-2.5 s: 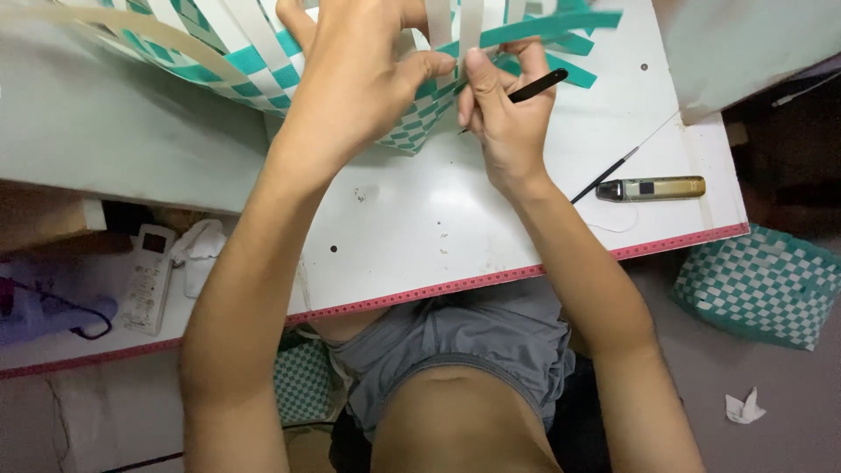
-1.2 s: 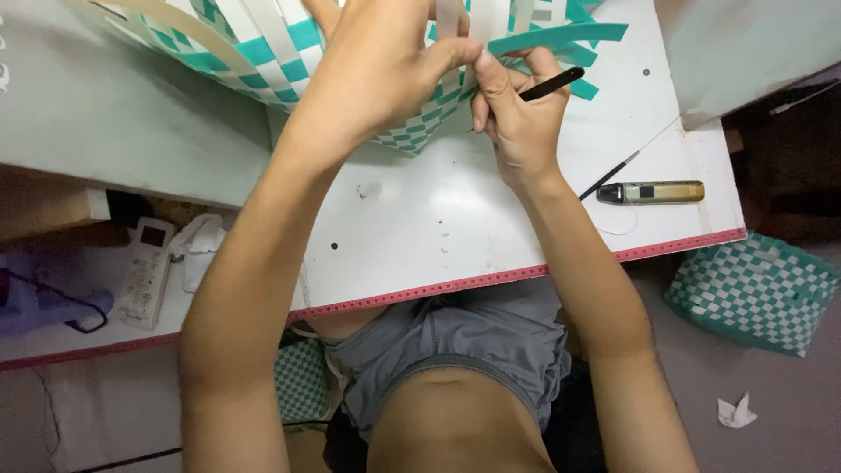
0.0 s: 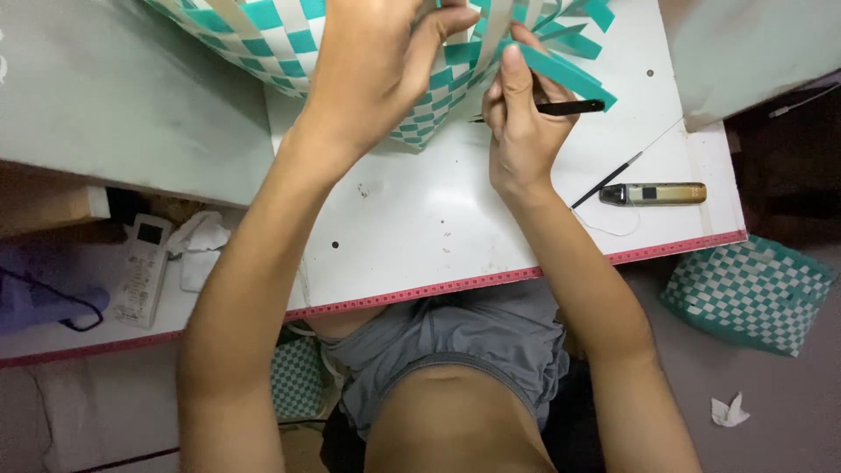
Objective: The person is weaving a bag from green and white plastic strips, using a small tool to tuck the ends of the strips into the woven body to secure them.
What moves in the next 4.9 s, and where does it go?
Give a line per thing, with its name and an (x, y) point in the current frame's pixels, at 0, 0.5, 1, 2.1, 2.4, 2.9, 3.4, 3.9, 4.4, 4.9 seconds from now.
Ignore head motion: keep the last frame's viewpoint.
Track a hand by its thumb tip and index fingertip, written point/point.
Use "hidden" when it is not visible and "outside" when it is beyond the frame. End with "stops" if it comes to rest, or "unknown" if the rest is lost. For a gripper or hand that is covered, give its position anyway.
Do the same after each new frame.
unfinished green and white woven bag: (335, 53) (333, 54) (326, 59) (321, 59) (316, 59) (311, 66) stops
black tweezers: (545, 110) (560, 86) (534, 95) (533, 94) (534, 100) (528, 104) (524, 105) (521, 107) (517, 109) (509, 118)
right hand: (513, 50)/(513, 24) (505, 45)/(496, 46) (466, 77)/(477, 75) (477, 64)/(493, 66) (477, 71)/(489, 74) (473, 76)/(491, 72) (472, 71)/(484, 72) (465, 76)/(479, 74) (462, 78)/(479, 56) (452, 89)/(463, 104)

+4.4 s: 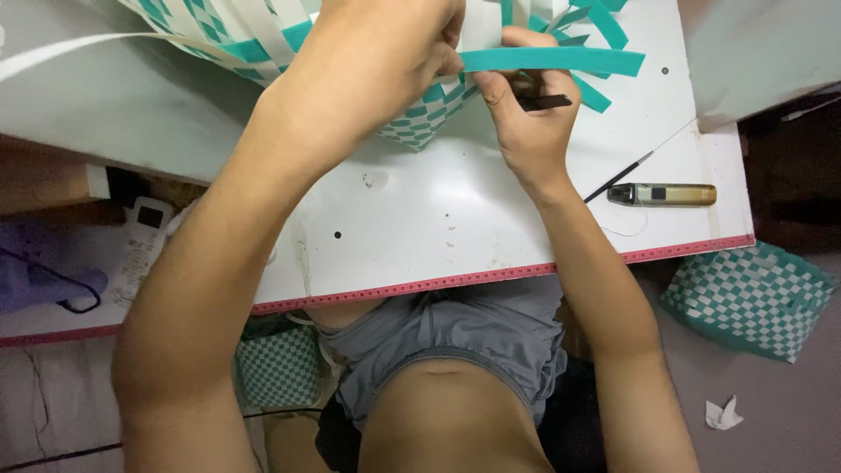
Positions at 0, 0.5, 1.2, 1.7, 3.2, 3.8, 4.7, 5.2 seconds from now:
unfinished green and white woven bag: (322, 53) (321, 52) (316, 56) (324, 54) (321, 51) (326, 47) (334, 39) (339, 36)
black tweezers: (534, 102) (524, 113) (524, 117) (530, 105) (531, 102) (537, 86) (545, 83) (540, 94)
left hand: (440, 64)/(434, 45) (439, 57)/(432, 57) (440, 48)/(436, 48) (444, 75)/(442, 72) (449, 59)/(445, 67) (446, 37)/(413, 61) (457, 48)/(449, 75) (478, 67)/(461, 73)
right hand: (478, 69)/(498, 46) (467, 80)/(478, 96) (476, 76)/(495, 47) (475, 73)/(487, 68) (478, 70)/(484, 73) (463, 63)/(477, 77) (495, 46)/(503, 54) (507, 55)/(502, 62)

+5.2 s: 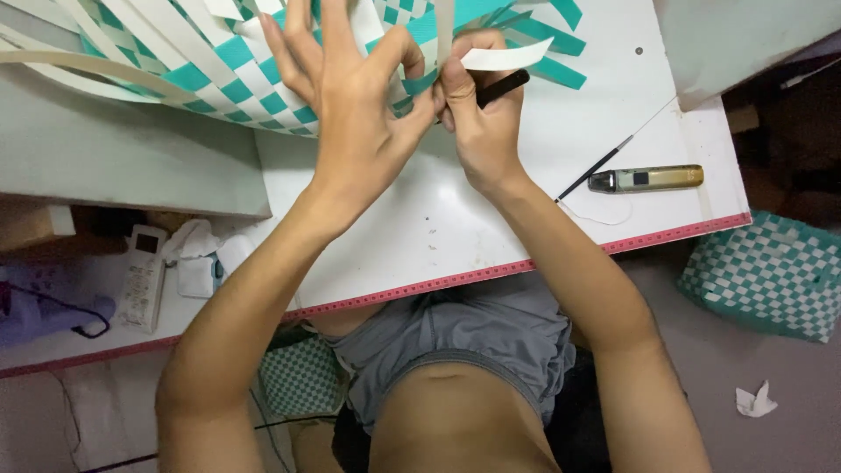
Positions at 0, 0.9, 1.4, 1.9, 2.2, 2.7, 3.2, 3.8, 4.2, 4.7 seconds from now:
black tweezers: (490, 93) (492, 102) (500, 101) (491, 106) (492, 105) (497, 104) (511, 112) (505, 97) (542, 75) (557, 54)
left hand: (429, 73)/(408, 81) (448, 118)/(451, 120) (425, 64)/(444, 69) (421, 38)/(398, 63) (435, 52)/(421, 71) (439, 51)/(419, 66) (435, 50)/(419, 55) (438, 56)/(415, 70) (448, 49)/(410, 66) (442, 45)/(401, 66)
right hand: (449, 59)/(450, 66) (451, 76)/(448, 86) (454, 71)/(459, 73) (451, 68)/(448, 53) (457, 64)/(460, 43) (450, 65)/(470, 64) (468, 85)/(481, 96) (473, 47)/(495, 25) (514, 21)/outside (485, 33)/(530, 55)

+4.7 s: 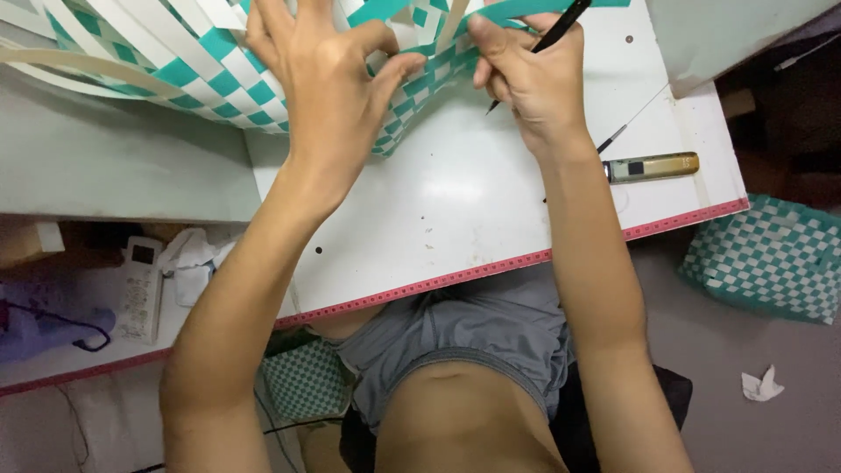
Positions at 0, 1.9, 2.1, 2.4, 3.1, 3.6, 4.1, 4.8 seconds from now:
unfinished green and white woven bag: (279, 59) (293, 55) (290, 58) (291, 58) (280, 69) (272, 69) (270, 70) (260, 77)
black tweezers: (543, 45) (523, 55) (525, 61) (525, 62) (516, 72) (511, 69) (505, 82) (507, 74)
right hand: (469, 26)/(516, 47) (457, 27)/(473, 100) (463, 33)/(481, 93) (464, 32)/(482, 100) (454, 44)/(465, 80) (446, 41)/(463, 86) (471, 42)/(467, 55) (451, 39)/(467, 59)

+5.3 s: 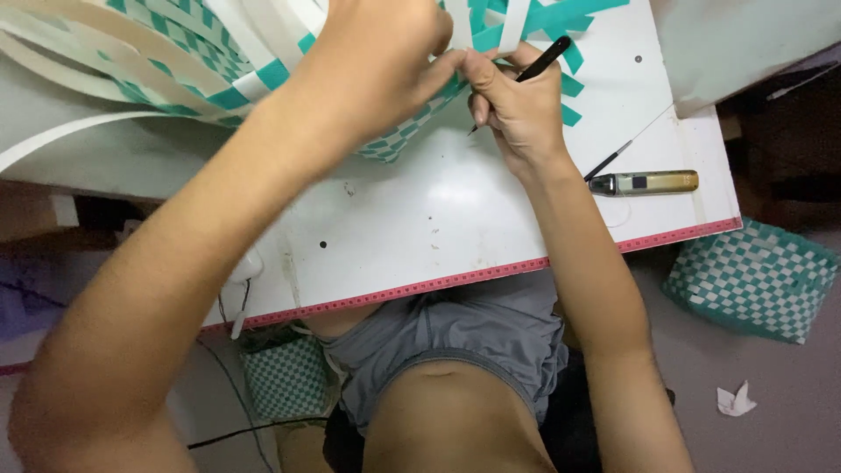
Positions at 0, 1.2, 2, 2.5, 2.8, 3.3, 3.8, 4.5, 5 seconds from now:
unfinished green and white woven bag: (286, 66) (284, 65) (282, 68) (281, 71) (279, 74) (280, 69) (290, 62) (316, 63) (308, 62)
black tweezers: (524, 76) (520, 84) (524, 84) (515, 97) (524, 92) (547, 58) (573, 31) (536, 54) (525, 54)
left hand: (454, 54)/(411, 68) (424, 48)/(423, 82) (432, 50)/(439, 78) (457, 23)/(447, 19) (428, 8)/(433, 26) (402, 32)/(421, 42) (407, 32)/(417, 17) (417, 39)/(429, 25) (413, 34)/(417, 36)
right hand: (467, 54)/(476, 69) (470, 58)/(470, 76) (487, 69)/(494, 8) (464, 64)/(456, 77) (485, 51)/(479, 82) (484, 24)/(489, 37) (497, 15)/(521, 7) (457, 88)/(473, 64) (447, 56)/(487, 87)

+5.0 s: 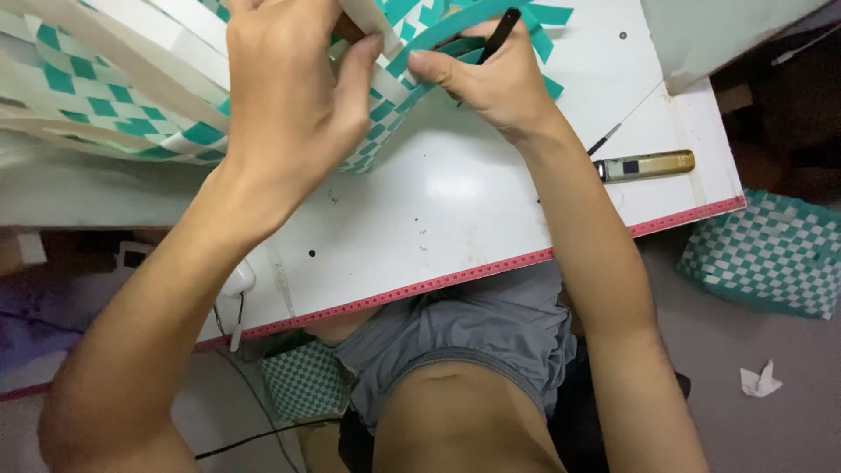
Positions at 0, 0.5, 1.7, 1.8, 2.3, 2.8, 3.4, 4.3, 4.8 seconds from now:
unfinished green and white woven bag: (260, 79) (239, 93) (244, 107) (242, 104) (243, 103) (244, 102) (241, 108) (237, 106) (239, 99)
black tweezers: (490, 49) (490, 56) (490, 191) (478, 253) (393, 157) (415, 127) (400, 123) (416, 118) (419, 122)
left hand: (362, 42)/(363, 44) (250, 14)/(303, 21) (309, 106)/(282, 134) (318, 114)/(281, 132) (303, 98)/(285, 122) (311, 100)/(295, 131) (311, 99)/(289, 129) (331, 99)/(290, 118) (309, 94)/(299, 117)
right hand: (409, 58)/(455, 86) (414, 52)/(460, 84) (489, 109)/(566, 91) (483, 176)/(483, 189) (359, 124)/(352, 90) (355, 105)/(368, 113) (353, 111)/(365, 112) (383, 102)/(385, 86) (365, 84)/(361, 51)

